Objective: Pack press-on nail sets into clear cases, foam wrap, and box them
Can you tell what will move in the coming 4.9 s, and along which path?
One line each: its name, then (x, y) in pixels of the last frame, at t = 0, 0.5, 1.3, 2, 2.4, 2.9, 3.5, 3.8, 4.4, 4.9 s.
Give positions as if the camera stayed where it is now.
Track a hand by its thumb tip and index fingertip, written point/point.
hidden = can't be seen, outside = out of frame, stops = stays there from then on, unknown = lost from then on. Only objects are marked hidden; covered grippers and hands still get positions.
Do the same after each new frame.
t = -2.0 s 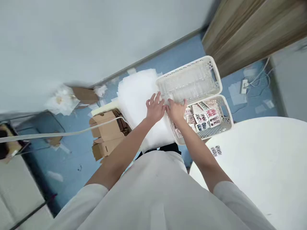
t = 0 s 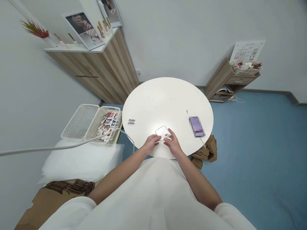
clear plastic hinged case: (163, 134) (167, 135) (161, 135) (157, 136) (159, 139) (158, 135) (159, 134) (161, 135) (163, 132) (165, 127)
left hand: (162, 136)/(159, 138) (163, 131)/(162, 128) (159, 139)/(158, 131) (155, 145)/(157, 131) (156, 147)/(159, 132) (153, 140)/(156, 131) (154, 146)/(155, 141) (157, 146)/(157, 141) (159, 142)/(157, 137) (161, 137)/(160, 132)
right hand: (165, 138)/(168, 129) (172, 135)/(171, 129) (165, 139)/(169, 132) (159, 145)/(163, 131) (159, 147)/(162, 135) (159, 142)/(163, 133) (167, 132)/(164, 135) (166, 139)/(166, 137) (166, 140)/(168, 137) (168, 136)/(168, 132)

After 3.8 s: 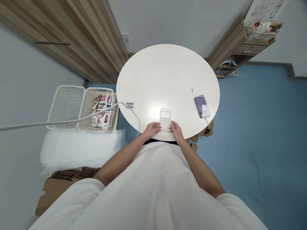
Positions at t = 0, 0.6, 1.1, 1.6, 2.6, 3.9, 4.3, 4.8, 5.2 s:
clear plastic hinged case: (165, 119) (167, 116) (168, 110) stops
card of dark purple press-on nails: (130, 105) (130, 105) (130, 105) (130, 105) (130, 105) (155, 117) (167, 116) (168, 114) (168, 114)
left hand: (161, 130)/(161, 125) (162, 126)/(160, 121) (165, 121)/(162, 116) (166, 122)/(163, 115) (128, 112)/(126, 104) (150, 122)/(153, 111) (162, 121)/(166, 111) stops
right hand: (172, 123)/(170, 121) (171, 124)/(172, 120) (172, 120)/(171, 115) (173, 120)/(172, 115) (137, 114)/(137, 106) (159, 123)/(159, 112) (171, 122)/(172, 112) (171, 120)/(172, 110) (171, 120)/(173, 110)

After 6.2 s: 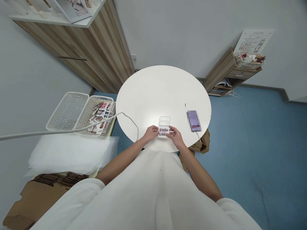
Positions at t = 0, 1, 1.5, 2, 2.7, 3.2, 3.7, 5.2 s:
clear plastic hinged case: (164, 126) (166, 127) (163, 130) (164, 129) (165, 127) (144, 125) (126, 121) (122, 111)
card of dark purple press-on nails: (164, 132) (164, 132) (163, 130) (164, 129) (165, 127) (145, 125) (126, 121) (123, 112)
left hand: (160, 133)/(159, 130) (160, 131)/(161, 130) (159, 128)/(160, 128) (160, 130)/(158, 125) (160, 130)/(159, 122) (140, 127)/(141, 122) (123, 122)/(124, 119) (119, 117)/(119, 113)
right hand: (167, 134)/(169, 127) (172, 127)/(172, 124) (170, 133)/(170, 129) (168, 134)/(170, 129) (167, 132)/(171, 126) (148, 129)/(151, 124) (124, 126)/(130, 119) (122, 118)/(129, 113)

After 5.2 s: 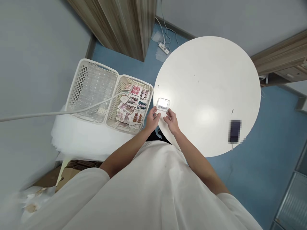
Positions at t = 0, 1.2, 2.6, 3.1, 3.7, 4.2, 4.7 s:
white foam wrap sheet: (89, 139) (89, 139) (89, 139) (93, 141) (91, 141) (88, 146) (102, 148)
left hand: (160, 114)/(157, 106) (163, 143)/(160, 137) (128, 167)/(125, 162) (116, 143)/(115, 138) (111, 143)/(116, 140) (110, 149)/(114, 151) (122, 158)/(122, 153)
right hand: (164, 117)/(169, 108) (177, 143)/(173, 135) (130, 163)/(130, 156) (117, 145)/(120, 130) (120, 152)/(113, 142) (108, 153)/(106, 145) (131, 144)/(123, 140)

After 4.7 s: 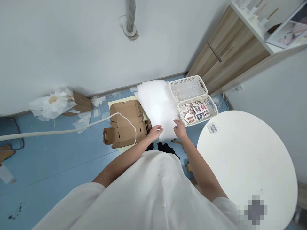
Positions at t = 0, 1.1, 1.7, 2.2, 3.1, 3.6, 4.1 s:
white foam wrap sheet: (160, 112) (217, 164) (218, 168) stops
left hand: (163, 129)/(162, 127) (204, 158)/(205, 147) (207, 163)/(210, 159) (206, 168)/(209, 164) (205, 147)/(206, 141) (205, 129)/(206, 123) (206, 133)/(208, 129)
right hand: (176, 127)/(173, 121) (230, 186)/(234, 178) (218, 186)/(224, 181) (215, 186)/(217, 180) (215, 166)/(218, 161) (209, 138)/(212, 135) (210, 138)/(214, 137)

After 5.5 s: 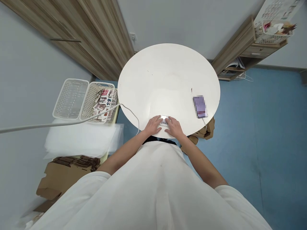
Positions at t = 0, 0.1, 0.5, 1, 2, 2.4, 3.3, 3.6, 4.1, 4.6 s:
clear plastic hinged case: (164, 121) (163, 121) (163, 120) (161, 122) hidden hidden hidden (157, 115) stops
white foam wrap sheet: (165, 114) (165, 114) (164, 116) (161, 118) (159, 111) (158, 112) (157, 115) stops
left hand: (161, 128)/(163, 120) (160, 129)/(163, 121) (160, 128)/(164, 120) (157, 124)/(160, 122) (159, 122)/(162, 111) (158, 123)/(161, 114) (157, 123)/(157, 120) (151, 114)/(152, 114) (149, 113)/(146, 114) (148, 115)/(149, 104)
right hand: (166, 130)/(165, 120) (166, 128)/(164, 120) (168, 124)/(164, 120) (163, 129)/(163, 122) (167, 113)/(165, 113) (168, 113)/(166, 113) (159, 124)/(159, 119) (162, 117)/(163, 115) (165, 115)/(165, 113) (167, 116)/(173, 110)

